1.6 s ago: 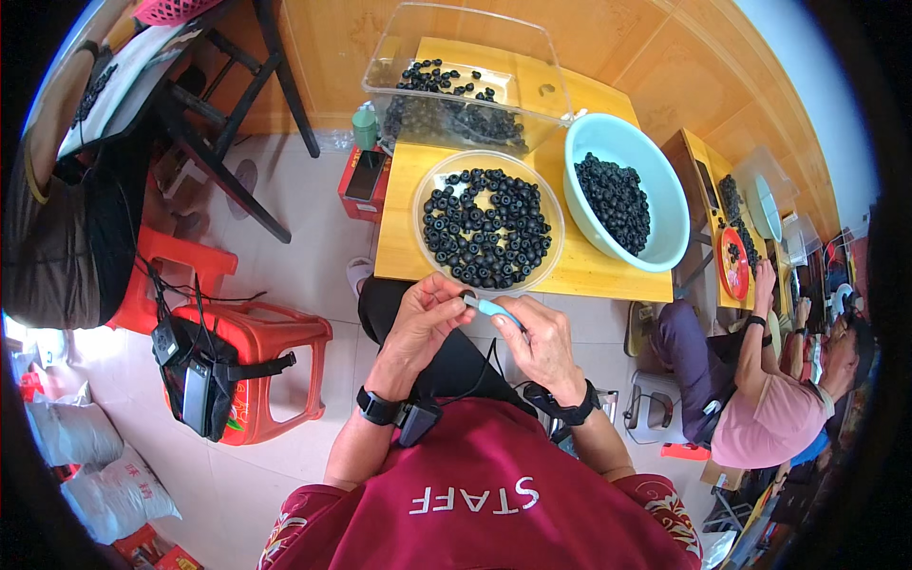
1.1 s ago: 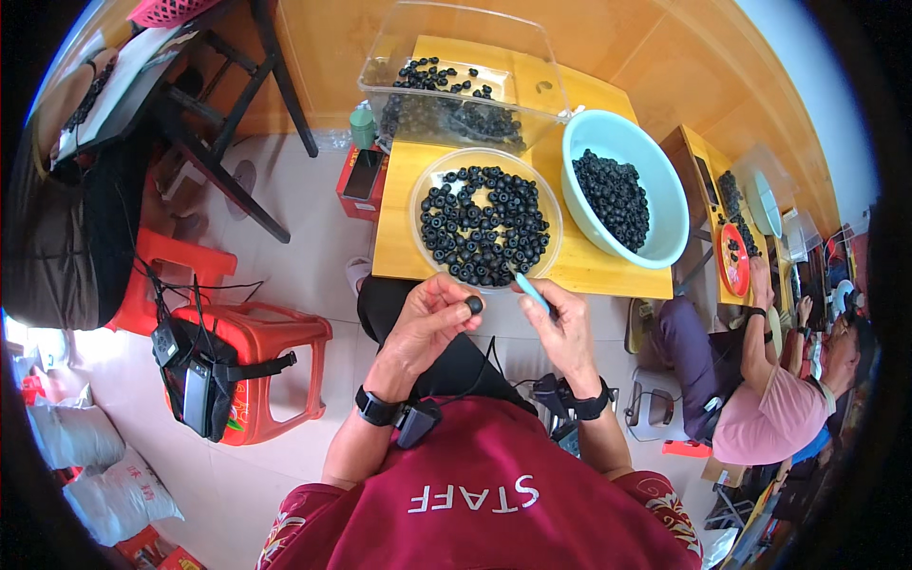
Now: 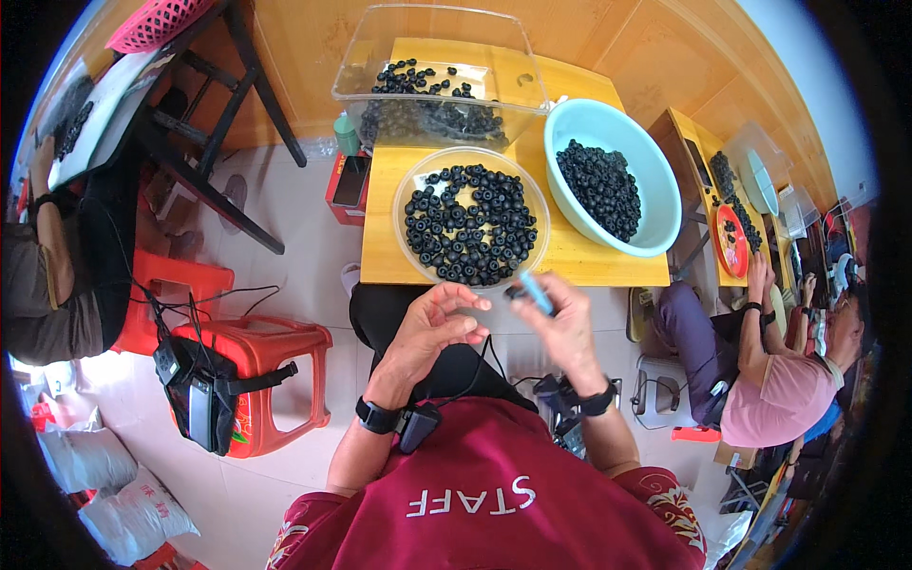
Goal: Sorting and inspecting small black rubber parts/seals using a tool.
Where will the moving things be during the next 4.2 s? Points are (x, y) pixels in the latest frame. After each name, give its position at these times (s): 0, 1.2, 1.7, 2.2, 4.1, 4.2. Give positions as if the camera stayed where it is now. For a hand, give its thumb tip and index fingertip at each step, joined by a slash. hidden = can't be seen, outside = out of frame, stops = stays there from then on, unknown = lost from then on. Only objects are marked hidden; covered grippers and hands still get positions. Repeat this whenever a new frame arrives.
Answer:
small knife with light blue handle: (534, 291) (451, 199) (477, 271) (485, 303) (505, 323) (504, 323)
small black rubber seal: hidden hidden (452, 286) (453, 292) (481, 332) (482, 332)
left hand: (473, 321)/(473, 302) (448, 305)/(453, 297) (447, 297)/(443, 274) (444, 293)/(445, 278) (476, 336)/(467, 324) (476, 334)/(468, 323)
right hand: (516, 304)/(517, 285) (462, 220)/(466, 210) (455, 294)/(457, 280) (487, 311)/(482, 292) (487, 337)/(486, 320) (487, 339)/(485, 323)

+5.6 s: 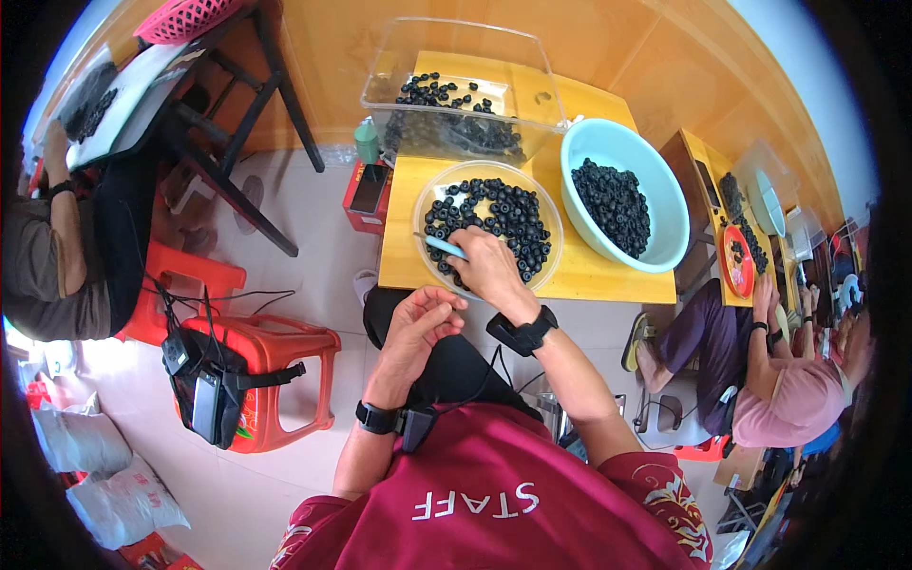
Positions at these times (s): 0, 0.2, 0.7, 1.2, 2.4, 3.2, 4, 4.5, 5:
small knife with light blue handle: (443, 245) (476, 248) (498, 278) (514, 304) (550, 282) (521, 317) (598, 267) (560, 293) (562, 293)
small black rubber seal: hidden hidden (476, 293) (477, 293) (490, 335) (499, 338) hidden hidden hidden
left hand: (446, 307)/(451, 297) (447, 302)/(447, 289) (477, 305)/(470, 287) (471, 296)/(471, 282) (481, 325)/(474, 316) (492, 340)/(482, 325) (461, 273)/(468, 261) (479, 266)/(487, 259) (489, 250)/(487, 246)
right hand: (452, 258)/(453, 245) (468, 270)/(468, 261) (482, 298)/(482, 294) (518, 312)/(518, 305) (550, 296)/(550, 288) (506, 334)/(500, 329) (589, 269)/(600, 252) (555, 299)/(559, 289) (552, 300)/(552, 290)

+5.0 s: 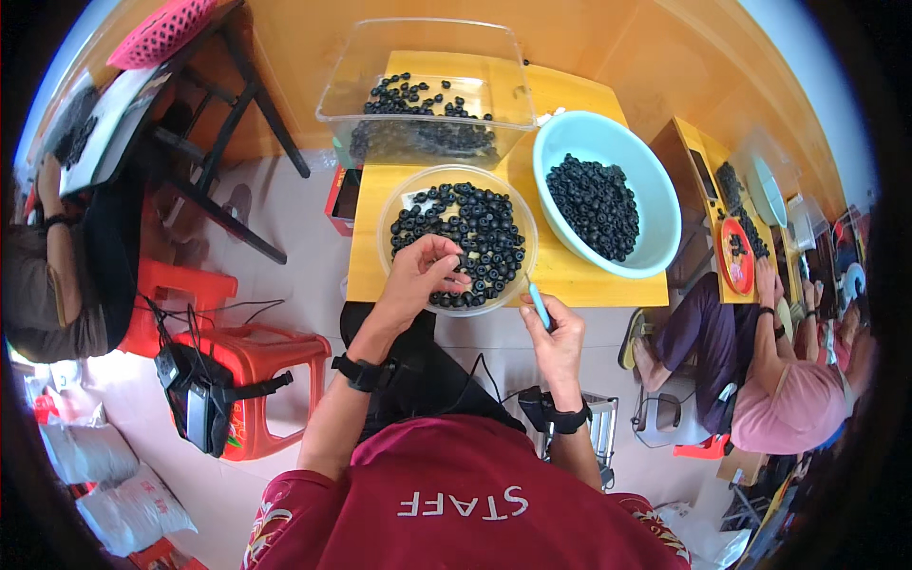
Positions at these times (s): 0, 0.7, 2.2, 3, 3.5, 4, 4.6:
small knife with light blue handle: (539, 304) (491, 330) (524, 303) (498, 342) (607, 240) (529, 306) (512, 308)
small black rubber seal: hidden (464, 309) (459, 329) (479, 354) hidden hidden hidden
left hand: (457, 261)/(456, 256) (451, 310)/(459, 293) (453, 331)/(445, 322) (472, 353)/(467, 339) (437, 305)/(439, 297) (424, 243)/(433, 232) (442, 288)/(445, 272)
right hand: (527, 311)/(528, 300) (491, 338)/(490, 324) (521, 317)/(523, 302) (479, 360)/(478, 346) (589, 246)/(604, 219) (521, 312)/(524, 298) (507, 318)/(505, 301)

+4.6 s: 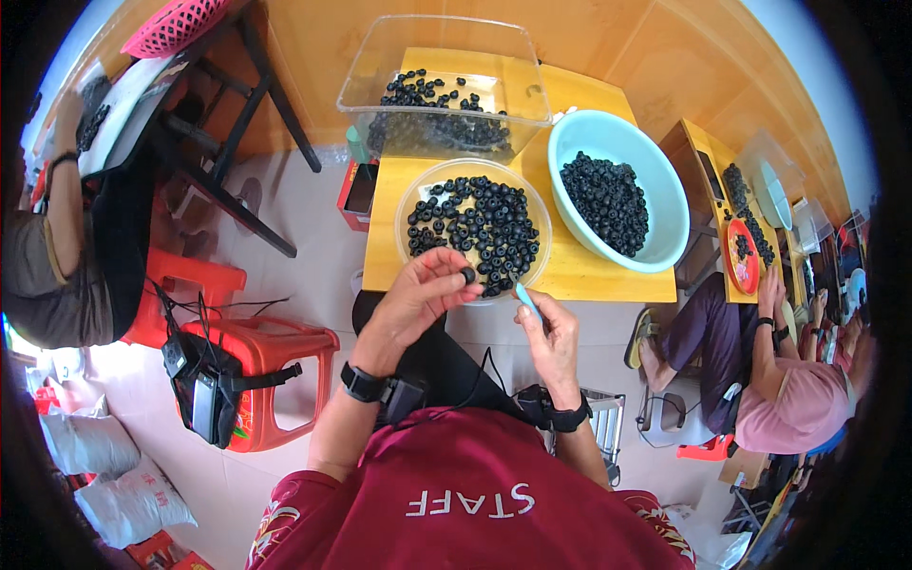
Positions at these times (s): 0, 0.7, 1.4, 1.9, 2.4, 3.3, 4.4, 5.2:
small knife with light blue handle: (526, 299) (497, 319) (527, 283) (510, 313) (502, 329) (550, 294) (520, 298) (497, 323)
small black rubber seal: (467, 275) (473, 302) (476, 335) (481, 318) (481, 336) hidden hidden hidden
left hand: (459, 277)/(462, 261) (462, 302)/(466, 289) (463, 327)/(463, 317) (474, 321)/(469, 307) (474, 339)/(468, 322) (434, 261)/(437, 249) (460, 294)/(462, 279) (462, 308)/(466, 294)
right hand: (522, 309)/(520, 292) (498, 325)/(497, 310) (531, 302)/(531, 291) (491, 330)/(494, 305) (479, 346)/(481, 327) (538, 298)/(538, 290) (523, 309)/(514, 300) (499, 334)/(499, 318)

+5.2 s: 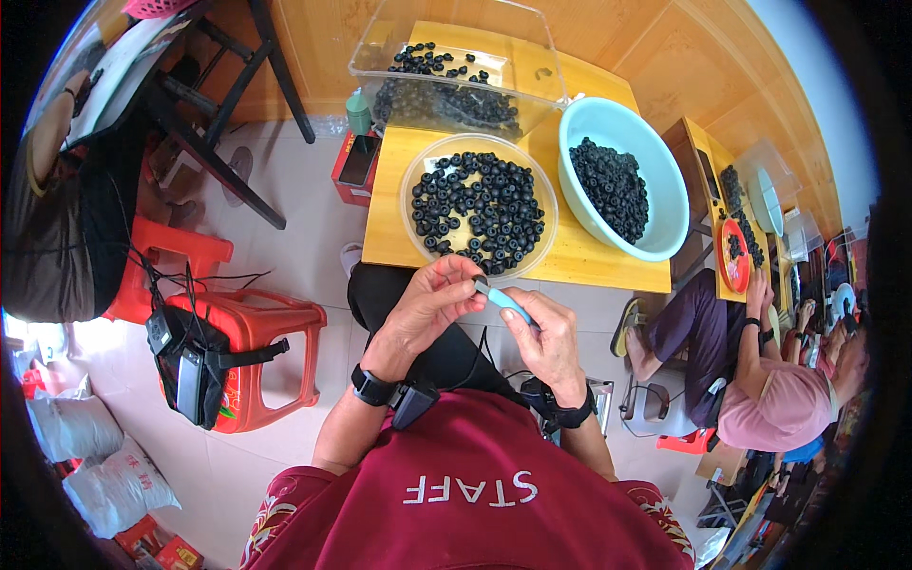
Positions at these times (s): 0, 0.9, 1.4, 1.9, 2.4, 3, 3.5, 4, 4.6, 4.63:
small knife with light blue handle: (504, 301) (524, 300) (521, 292) (524, 306) (512, 310) (500, 313) (516, 319) (567, 271) (537, 219) (531, 213)
small black rubber seal: (479, 282) (481, 292) (489, 320) (484, 302) (482, 297) (473, 298) (492, 317) (545, 271) hidden hidden
left hand: (470, 284)/(474, 270) (475, 297)/(474, 284) (484, 320)/(478, 306) (477, 306)/(477, 292) (474, 302)/(472, 285) (465, 305)/(462, 293) (486, 317)/(479, 300) (472, 300)/(470, 287) (435, 276)/(436, 269) (438, 276)/(439, 268)

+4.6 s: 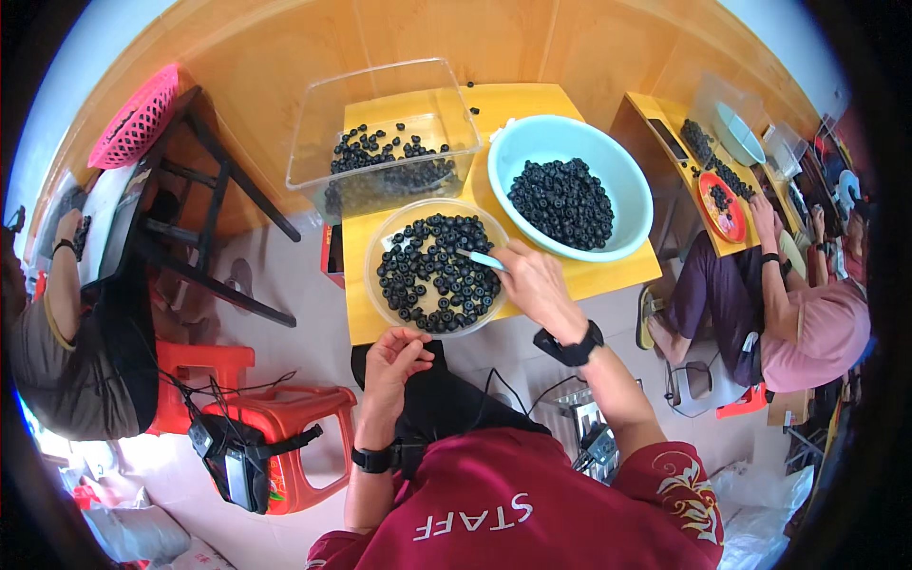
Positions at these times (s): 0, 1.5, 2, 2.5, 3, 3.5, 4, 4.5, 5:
small knife with light blue handle: (484, 259) (463, 342) (468, 354) (529, 281) (527, 270) (525, 260) stops
small black rubber seal: hidden hidden (459, 361) (419, 349) (370, 342) hidden hidden hidden hidden
left hand: (416, 342)/(416, 335) (437, 346)/(446, 340) (449, 359)/(447, 349) (414, 351)/(422, 338) (364, 344)/(375, 334) (333, 297)/(338, 291) (337, 305)/(338, 298) (338, 315)/(341, 310) (341, 319)/(341, 316)
right hand: (505, 267)/(499, 258) (462, 350)/(459, 337) (455, 370)/(455, 354) (549, 303)/(543, 278) (533, 270)/(525, 246) (605, 252)/(599, 240) outside (475, 61)/(477, 61) (476, 97)/(463, 90)

